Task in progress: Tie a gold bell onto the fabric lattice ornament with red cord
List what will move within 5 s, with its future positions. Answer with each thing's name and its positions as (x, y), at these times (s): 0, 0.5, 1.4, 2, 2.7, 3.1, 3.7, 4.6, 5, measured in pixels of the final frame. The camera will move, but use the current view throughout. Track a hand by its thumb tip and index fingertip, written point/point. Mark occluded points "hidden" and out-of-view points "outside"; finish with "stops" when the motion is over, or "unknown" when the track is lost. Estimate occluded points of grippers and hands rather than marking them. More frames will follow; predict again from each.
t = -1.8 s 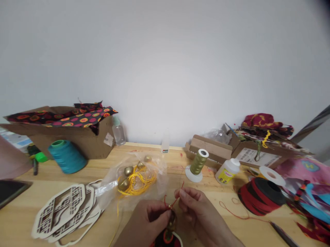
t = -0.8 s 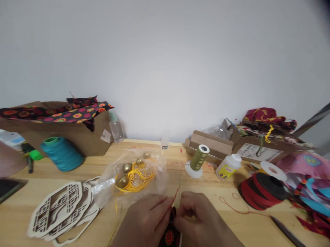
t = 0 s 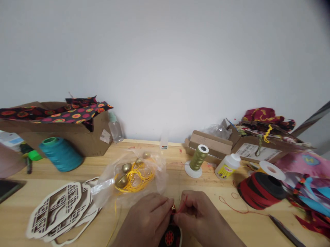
fabric lattice ornament: (170, 237) (170, 236) (168, 242) (169, 243) (167, 231) (176, 238) (185, 237) (172, 229) (172, 229)
gold bell: (173, 212) (172, 214) (171, 217) (170, 213) (169, 206) (186, 222) (191, 220) (171, 208) (173, 205)
short red cord: (178, 209) (173, 203) (177, 201) (174, 208) (177, 201) (182, 198) (190, 192) (174, 194) (177, 191)
left hand: (172, 210)/(175, 207) (171, 211)/(176, 211) (171, 213)/(180, 219) (179, 211)/(182, 227) (165, 190)/(169, 196) (194, 202)/(192, 220) (196, 198)/(193, 219) (173, 194)/(177, 200) (171, 188)/(176, 188)
right hand: (180, 217)/(180, 221) (173, 208)/(173, 207) (182, 182)/(184, 193) (177, 200)/(178, 208) (191, 188)/(191, 198) (190, 196)/(189, 204) (195, 183)/(188, 186) (173, 200)/(168, 190) (173, 195)/(172, 183)

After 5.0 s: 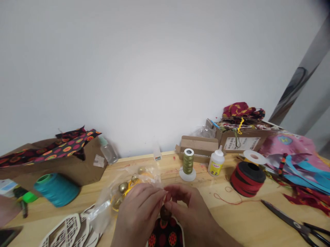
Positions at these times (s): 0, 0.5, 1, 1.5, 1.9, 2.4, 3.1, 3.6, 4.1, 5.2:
gold bell: (166, 212) (167, 212) (169, 208) (175, 205) (174, 200) (172, 203) (172, 210) (172, 208) (173, 206) (164, 208)
short red cord: (168, 198) (167, 199) (170, 196) (175, 194) (175, 192) (175, 192) (172, 198) (171, 202) (170, 201) (167, 198)
left hand: (162, 197)/(167, 196) (163, 200)/(168, 197) (163, 205)/(168, 203) (167, 211)/(170, 212) (165, 206)/(165, 214) (165, 196)/(161, 203) (169, 196)/(167, 197) (175, 208)/(175, 209) (170, 201)/(168, 203) (163, 200)/(166, 201)
right hand: (165, 203)/(163, 192) (168, 196)/(168, 199) (177, 188)/(175, 194) (183, 180)/(182, 186) (184, 182)/(183, 188) (181, 186)/(180, 192) (178, 192)/(176, 198) (175, 197)/(173, 201) (171, 197)/(172, 203) (170, 200)/(163, 195)

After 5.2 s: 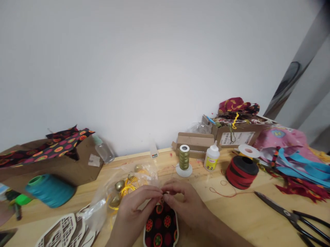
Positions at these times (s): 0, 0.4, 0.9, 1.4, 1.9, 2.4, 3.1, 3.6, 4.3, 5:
fabric lattice ornament: (161, 226) (164, 234) (163, 234) (164, 230) (165, 230) (165, 231) (163, 236) (167, 230) (171, 225) (171, 227)
gold bell: (160, 204) (165, 212) (163, 212) (163, 202) (167, 200) (167, 199) (170, 212) (171, 210) (173, 208) (173, 208)
short red cord: (162, 194) (162, 199) (161, 200) (164, 195) (170, 190) (170, 188) (169, 193) (174, 190) (175, 191) (176, 193)
olive green tassel: (212, 229) (212, 229) (212, 229) (212, 229) (212, 229) (212, 229) (195, 221) (192, 210) (192, 194) (191, 199)
left hand: (158, 197)/(162, 198) (158, 200)/(162, 200) (156, 203)/(160, 198) (155, 203)/(161, 201) (158, 208)/(166, 209) (159, 201)/(163, 205) (170, 200)/(167, 202) (174, 193)/(171, 193) (176, 193)/(174, 195) (177, 194)/(175, 196)
right hand: (165, 196)/(159, 192) (162, 204)/(157, 202) (162, 199)/(162, 199) (174, 187)/(172, 188) (174, 180)/(176, 187) (175, 179)/(176, 185) (199, 224)/(200, 221) (187, 197)/(190, 201) (185, 193)/(186, 197) (183, 196)/(184, 201)

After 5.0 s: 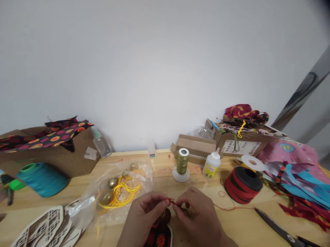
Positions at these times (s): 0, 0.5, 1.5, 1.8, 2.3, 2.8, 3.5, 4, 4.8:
fabric lattice ornament: (160, 237) (160, 239) outside outside outside (154, 242) (156, 244) (157, 243) outside
short red cord: (170, 200) (171, 203) (175, 207) (170, 208) (165, 200) (161, 195) (159, 193) (164, 198) (164, 197)
olive green tassel: (185, 209) (184, 212) (179, 245) outside (179, 246) (181, 227) (182, 210) hidden hidden
left hand: (170, 201)/(169, 202) (171, 202)/(169, 202) (166, 208)/(167, 208) (166, 203)/(166, 205) (169, 208)/(176, 220) (166, 197)/(168, 213) (164, 195)/(167, 205) (169, 200)/(171, 212) (161, 197)/(164, 201)
right hand: (177, 204)/(178, 209) (175, 207)/(176, 209) (182, 198)/(184, 208) (176, 202)/(180, 213) (168, 199)/(168, 206) (166, 223)/(171, 209) (188, 212)/(187, 216) (168, 201)/(166, 197) (167, 205)/(160, 191)

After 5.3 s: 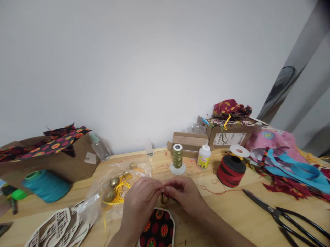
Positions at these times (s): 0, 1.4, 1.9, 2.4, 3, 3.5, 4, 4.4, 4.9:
fabric lattice ornament: (157, 229) (157, 226) (158, 227) (157, 223) (156, 224) (158, 225) (158, 225) (158, 222) (158, 222)
gold bell: (164, 198) (164, 196) (164, 196) (163, 197) (163, 198) (163, 196) (163, 194) (164, 191) (164, 191)
left hand: (161, 188)/(164, 188) (162, 192)/(159, 195) (170, 197)/(172, 196) (163, 191)/(163, 192) (160, 193)/(162, 195) (159, 190)/(163, 189) (161, 190)/(165, 190) (155, 192)/(158, 195) (163, 195)/(168, 192)
right hand: (164, 188)/(162, 190) (170, 183)/(170, 189) (164, 191)/(165, 193) (166, 189)/(166, 192) (165, 194)/(159, 186) (161, 189)/(156, 190) (169, 186)/(166, 190) (177, 180)/(177, 185) (170, 189)/(170, 193)

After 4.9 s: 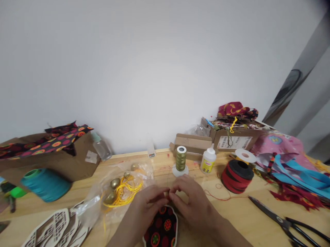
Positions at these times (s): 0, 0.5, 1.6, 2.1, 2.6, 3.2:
fabric lattice ornament: (161, 228) (159, 228) (166, 222) (157, 230) (157, 236) (157, 241)
gold bell: (167, 196) hidden (167, 205) (161, 204) (162, 211) (162, 216)
short red cord: hidden hidden (166, 187) (154, 184) (160, 189) (165, 194)
olive green tassel: hidden hidden (184, 209) (177, 209) (177, 212) hidden
black scissors: (283, 222) (283, 222) outside hidden hidden (184, 213)
left hand: (166, 199)/(171, 196) (166, 194)/(169, 193) (167, 196)/(167, 193) (160, 188)/(161, 196) (164, 192)/(166, 198) (167, 198)/(170, 204)
right hand: (174, 193)/(173, 198) (164, 202)/(163, 198) (280, 230)/(264, 218) unknown

